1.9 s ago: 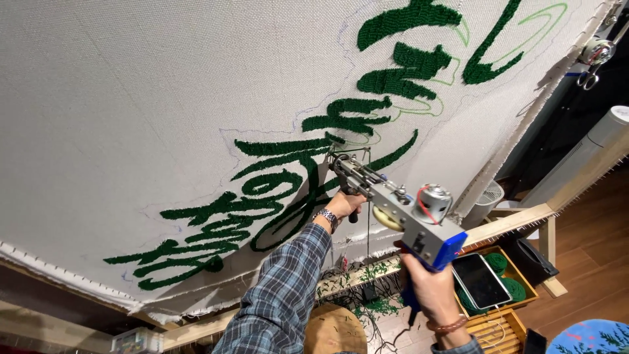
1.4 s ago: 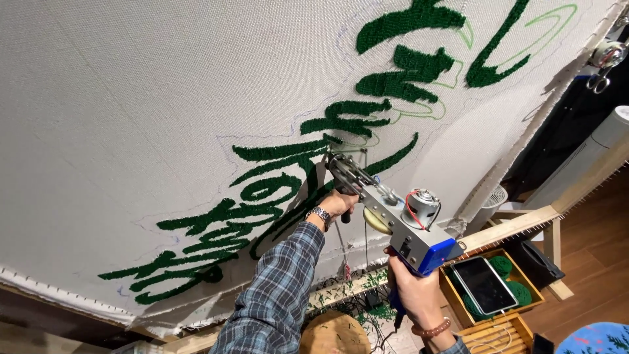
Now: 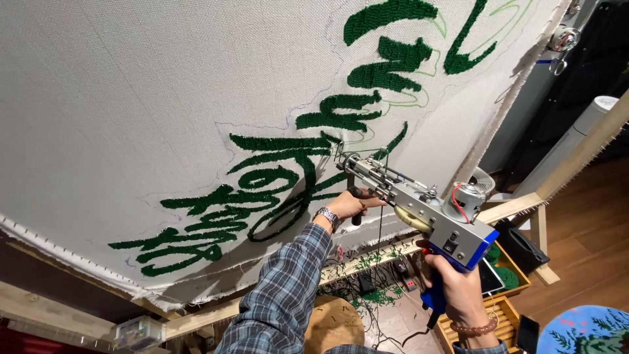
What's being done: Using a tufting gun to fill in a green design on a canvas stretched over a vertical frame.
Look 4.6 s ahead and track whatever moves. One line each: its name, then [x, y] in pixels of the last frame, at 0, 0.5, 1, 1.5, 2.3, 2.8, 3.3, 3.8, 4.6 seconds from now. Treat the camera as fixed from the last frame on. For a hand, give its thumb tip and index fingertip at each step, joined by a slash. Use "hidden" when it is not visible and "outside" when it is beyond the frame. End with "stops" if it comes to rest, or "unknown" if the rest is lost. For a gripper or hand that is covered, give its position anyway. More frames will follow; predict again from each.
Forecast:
grey and blue tufting gun: [423, 210] [410, 208] [402, 200] [413, 201] [418, 203] [413, 200] [389, 199] [385, 195] [418, 201]
left hand: [382, 202]/[384, 201] [378, 205]/[378, 204] [370, 194]/[361, 197] [348, 206]/[371, 193] [374, 198]/[361, 195] [370, 196]/[346, 191] [362, 186]/[352, 198] [351, 179]/[354, 182] [377, 197]/[381, 197]
right hand: [427, 258]/[431, 262] [419, 253]/[422, 263] [405, 241]/[409, 244] [418, 243]/[425, 245] [426, 245]/[431, 251] [421, 241]/[427, 246] [392, 234]/[394, 235] [387, 230]/[389, 235] [427, 248]/[433, 248]

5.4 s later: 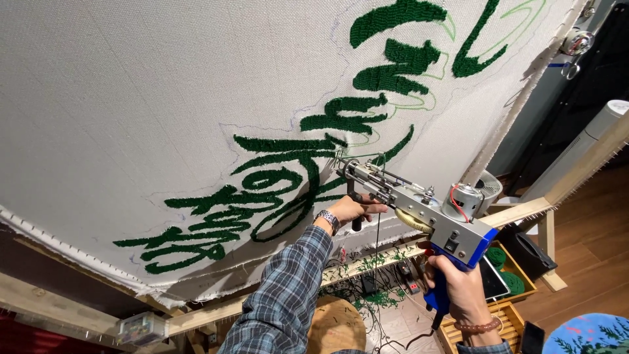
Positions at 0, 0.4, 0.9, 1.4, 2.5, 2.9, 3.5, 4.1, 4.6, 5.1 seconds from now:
grey and blue tufting gun: [423, 210] [422, 208] [433, 211] [430, 208] [403, 201] [396, 198] [401, 195] [431, 205] [427, 211] [423, 208]
left hand: [385, 209]/[384, 208] [383, 208]/[380, 206] [390, 211]/[389, 209] [388, 209]/[387, 205] [372, 192]/[372, 190] [355, 203]/[373, 191] [368, 183]/[359, 181] [385, 195]/[378, 196] [385, 203]/[388, 209] [385, 204]/[384, 208]
right hand: [430, 259]/[435, 260] [427, 256]/[434, 261] [442, 259]/[450, 265] [439, 256]/[445, 264] [408, 243]/[410, 239] [395, 233]/[398, 233] [402, 231]/[403, 234] [438, 253]/[444, 258] [436, 260]/[441, 266] [431, 256]/[437, 261]

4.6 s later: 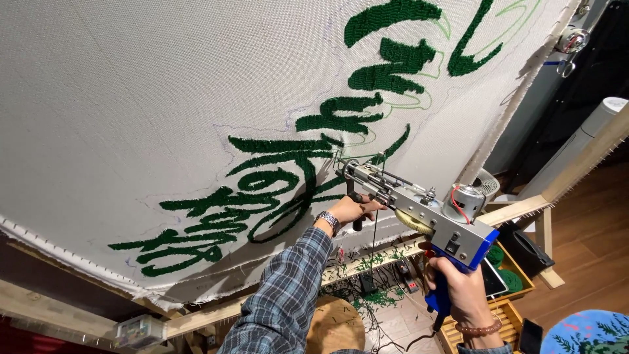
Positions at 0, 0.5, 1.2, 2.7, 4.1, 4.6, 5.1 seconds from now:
grey and blue tufting gun: [424, 211] [419, 208] [398, 201] [429, 206] [408, 198] [394, 191] [405, 192]
left hand: [381, 204]/[384, 210] [381, 204]/[380, 208] [370, 191]/[360, 203] [386, 200]/[389, 201] [377, 193]/[370, 198] [345, 192]/[367, 187] [371, 185]/[363, 181]
right hand: [432, 260]/[437, 267] [427, 256]/[433, 261] [402, 243]/[405, 241] [439, 254]/[444, 261] [415, 242]/[413, 237] [396, 227]/[398, 227] [409, 233]/[414, 239]

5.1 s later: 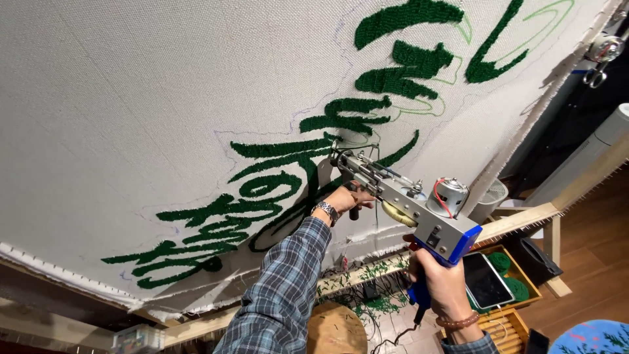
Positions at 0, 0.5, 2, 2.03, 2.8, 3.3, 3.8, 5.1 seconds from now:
grey and blue tufting gun: [411, 206] [439, 225] [396, 206] [396, 206] [423, 211] [448, 228] [438, 227] [414, 214]
left hand: [375, 196]/[366, 191] [392, 214]/[393, 216] [366, 194]/[357, 205] [366, 193]/[356, 204] [383, 204]/[380, 203] [399, 223]/[400, 220] [394, 226]/[396, 223] [380, 204]/[366, 212]
right hand: [416, 253]/[420, 261] [447, 279]/[454, 287] [397, 250]/[400, 249] [396, 249]/[400, 249] [431, 264]/[433, 267] [455, 283]/[463, 293] [447, 282]/[452, 294] [419, 262]/[421, 273]

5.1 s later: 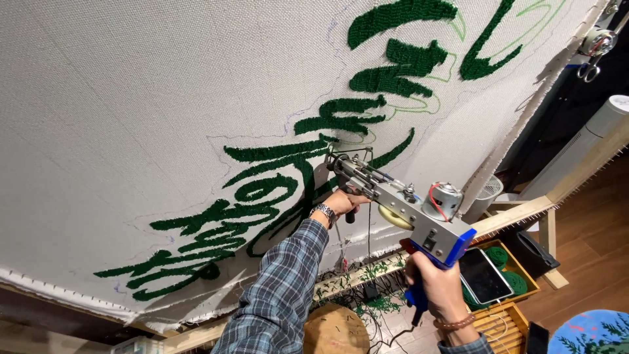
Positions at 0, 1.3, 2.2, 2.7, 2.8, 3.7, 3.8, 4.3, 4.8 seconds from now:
grey and blue tufting gun: [406, 208] [424, 219] [435, 226] [432, 223] [432, 222] [392, 207] [390, 208] [387, 205] [417, 211]
left hand: [373, 200]/[360, 208] [382, 215]/[382, 213] [385, 219]/[383, 216] [379, 218]/[384, 216] [380, 218]/[383, 215] [359, 195]/[349, 205] [357, 194]/[348, 204] [352, 192]/[348, 200] [376, 201]/[370, 203]
right hand: [411, 256]/[414, 266] [435, 270]/[440, 282] [445, 274]/[454, 284] [441, 271]/[450, 282] [441, 271]/[448, 279] [395, 250]/[395, 254] [393, 251]/[391, 258] [389, 248]/[392, 249] [427, 261]/[429, 257]

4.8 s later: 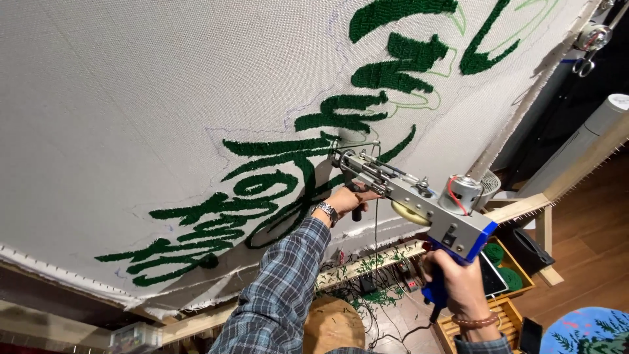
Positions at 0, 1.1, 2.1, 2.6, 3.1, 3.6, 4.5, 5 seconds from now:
grey and blue tufting gun: [420, 205] [429, 216] [392, 199] [399, 195] [430, 212] [434, 220] [415, 205] [392, 198]
left hand: [378, 195]/[373, 196] [388, 212]/[387, 213] [363, 186]/[353, 197] [367, 184]/[360, 189] [389, 204]/[386, 205] [394, 215]/[390, 214] [382, 201]/[377, 203] [358, 187]/[355, 195]
right hand: [429, 253]/[432, 249] [438, 270]/[445, 280] [393, 244]/[391, 253] [400, 239]/[401, 251] [438, 269]/[445, 277] [442, 277]/[451, 286] [422, 257]/[424, 262] [394, 241]/[392, 243]

